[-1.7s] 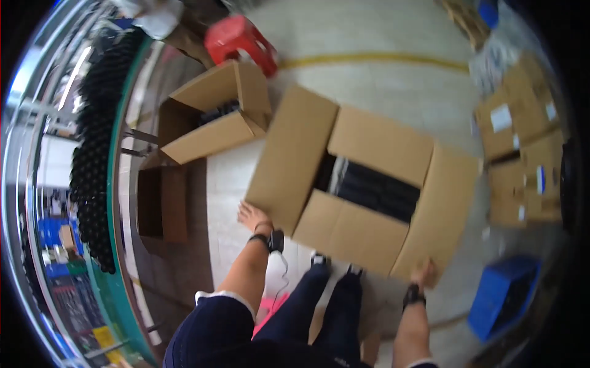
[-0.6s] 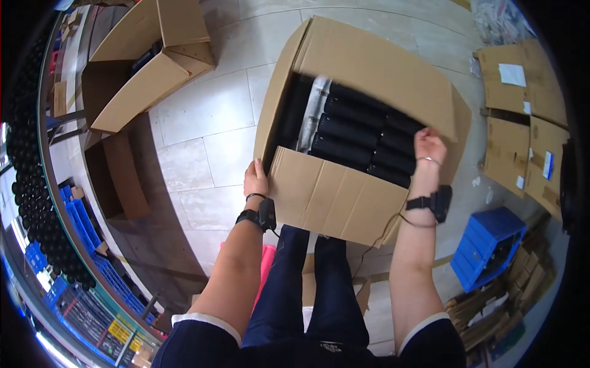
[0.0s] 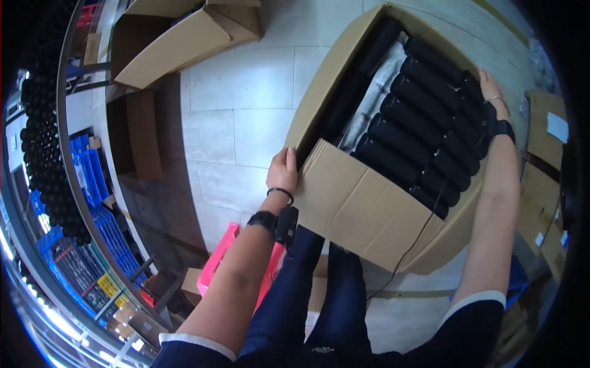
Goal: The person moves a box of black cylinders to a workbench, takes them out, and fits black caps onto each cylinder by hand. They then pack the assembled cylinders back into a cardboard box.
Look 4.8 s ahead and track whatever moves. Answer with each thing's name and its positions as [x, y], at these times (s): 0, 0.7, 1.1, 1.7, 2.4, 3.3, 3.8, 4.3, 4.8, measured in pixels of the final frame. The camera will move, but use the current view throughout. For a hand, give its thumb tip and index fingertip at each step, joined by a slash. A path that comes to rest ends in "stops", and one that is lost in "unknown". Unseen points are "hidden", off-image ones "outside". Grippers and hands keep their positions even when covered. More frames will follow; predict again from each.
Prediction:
large cardboard box of cylinders: [392, 138] [401, 184] [398, 180] [394, 178] [364, 171] [338, 167] [344, 170] [347, 159] [319, 143]
left hand: [289, 149]/[286, 150] [275, 190]/[285, 184] [265, 229]/[264, 221] [305, 142]/[293, 131] [313, 238]/[301, 228] [234, 169]/[218, 144] [239, 165]/[243, 147] [248, 170]/[247, 155] [247, 211]/[239, 198]
right hand: [477, 67]/[482, 69] [370, 281]/[382, 277] [328, 267]/[324, 262] [350, 229]/[345, 228] [403, 246]/[403, 242] [460, 180]/[469, 158] [460, 185]/[467, 165] [472, 161]/[471, 156] [429, 73]/[420, 67]

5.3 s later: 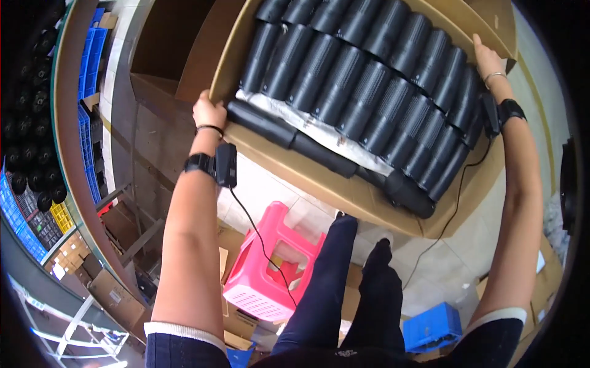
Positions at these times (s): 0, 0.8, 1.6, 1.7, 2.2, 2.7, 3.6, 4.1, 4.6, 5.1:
large cardboard box of cylinders: [355, 101] [354, 106] [346, 109] stops
black cylinder: [410, 196] [393, 197] [251, 366] outside outside [166, 361] [148, 345] [160, 327] [158, 318] [160, 317]
round black cap: hidden hidden hidden hidden outside [160, 352] [105, 333] [127, 324] hidden hidden
left hand: [220, 103]/[212, 93] [221, 107]/[208, 92] [270, 358]/[257, 314] outside/[221, 343] outside/[176, 367] [181, 359]/[168, 339] [142, 339]/[143, 336] [153, 322]/[154, 317] [156, 315]/[155, 310] [157, 314]/[155, 308]
right hand: [481, 51]/[476, 39] [390, 212]/[409, 187] [283, 351]/[278, 330] outside/[235, 367] outside [171, 359]/[159, 347] [104, 333]/[106, 333] [126, 325]/[127, 324] [153, 299]/[157, 299] [154, 294]/[153, 293]

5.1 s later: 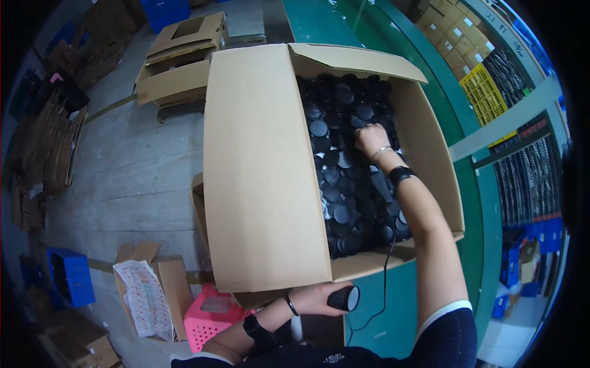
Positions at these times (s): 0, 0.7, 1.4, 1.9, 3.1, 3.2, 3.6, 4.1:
black cylinder: [339, 299] [337, 310] [376, 364] outside outside outside outside outside
round black cap: hidden hidden [394, 333] outside outside outside outside outside
left hand: [345, 312]/[355, 285] [347, 318]/[354, 290] [387, 358]/[391, 345] outside outside outside outside outside
right hand: [359, 140]/[361, 139] [399, 336]/[397, 333] [385, 337]/[400, 328] outside outside outside outside outside

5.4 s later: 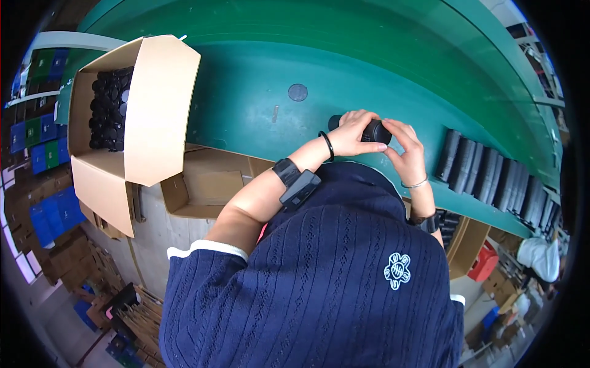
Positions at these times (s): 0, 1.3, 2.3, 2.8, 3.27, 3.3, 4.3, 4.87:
black cylinder: [360, 128] [359, 128] [342, 104] [427, 55] [435, 50] stops
round black cap: [384, 132] [373, 134] [328, 79] hidden hidden hidden hidden hidden
flat dark disc: [298, 92] [298, 92] [298, 92] [298, 92] [297, 91] [296, 91] [286, 103] hidden
left hand: [383, 151]/[378, 119] [376, 142]/[375, 111] [337, 80]/[346, 69] [293, 104]/[297, 100] [302, 102]/[294, 82] [300, 100]/[292, 83] [351, 136]/[359, 126] [431, 233]/[431, 230]
right hand: [386, 148]/[386, 124] [380, 129]/[375, 116] [350, 136]/[361, 95] [422, 75]/[441, 65] [403, 117]/[406, 107] [401, 124]/[403, 115] [380, 258]/[382, 255] [387, 272]/[388, 269]

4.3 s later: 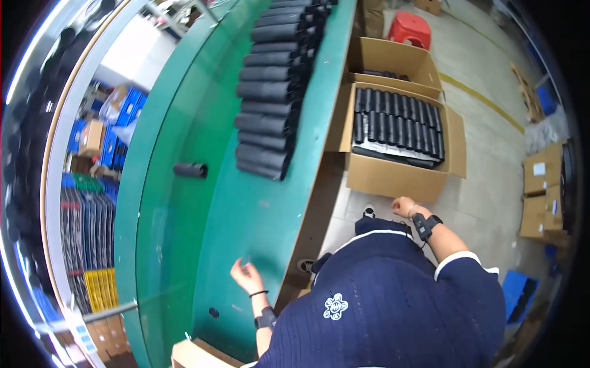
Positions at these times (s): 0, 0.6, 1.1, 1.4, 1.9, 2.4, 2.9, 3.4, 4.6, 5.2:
bunch of black cylinders: [395, 131] [395, 131] [395, 131] [395, 131] [395, 131] [399, 145] [404, 143] [408, 144] [411, 148] [380, 197]
left hand: [249, 266]/[240, 261] [362, 151]/[360, 149] [362, 167]/[362, 159] [361, 175]/[362, 166] [367, 176]/[361, 170] [375, 135]/[363, 126] [391, 138]/[377, 128] [401, 140]/[386, 131] [402, 142]/[403, 144] [365, 209]/[368, 198]
right hand: [394, 210]/[392, 206] [420, 187]/[418, 184] [423, 181]/[422, 175] [419, 185]/[420, 183] [414, 189]/[414, 184] [425, 150]/[431, 148] [424, 147]/[427, 143] [419, 148]/[424, 140] [424, 147]/[415, 147] [395, 180]/[381, 184]

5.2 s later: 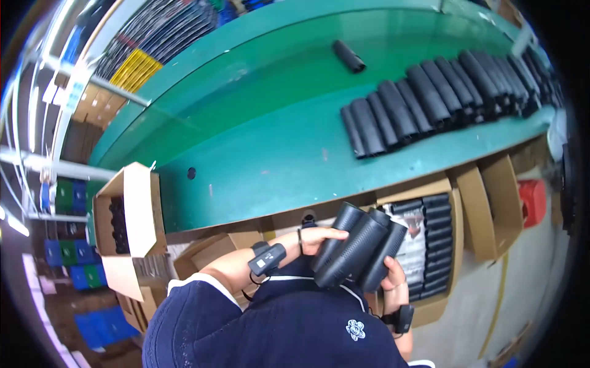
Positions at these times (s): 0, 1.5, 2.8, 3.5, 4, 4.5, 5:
bunch of black cylinders: [361, 248] [259, 158] [247, 160] [248, 154] [248, 154] [248, 154] hidden
left hand: [345, 234]/[356, 235] [218, 161]/[219, 164] [221, 170]/[208, 163] [210, 166]/[196, 161] [262, 159]/[251, 139] [389, 233]/[389, 226] [375, 215]/[382, 208]
right hand: [385, 258]/[374, 245] [294, 148]/[307, 127] [287, 156]/[298, 134] [295, 163]/[315, 149] [382, 245]/[385, 241] [384, 299]/[385, 298] [377, 266]/[381, 268]

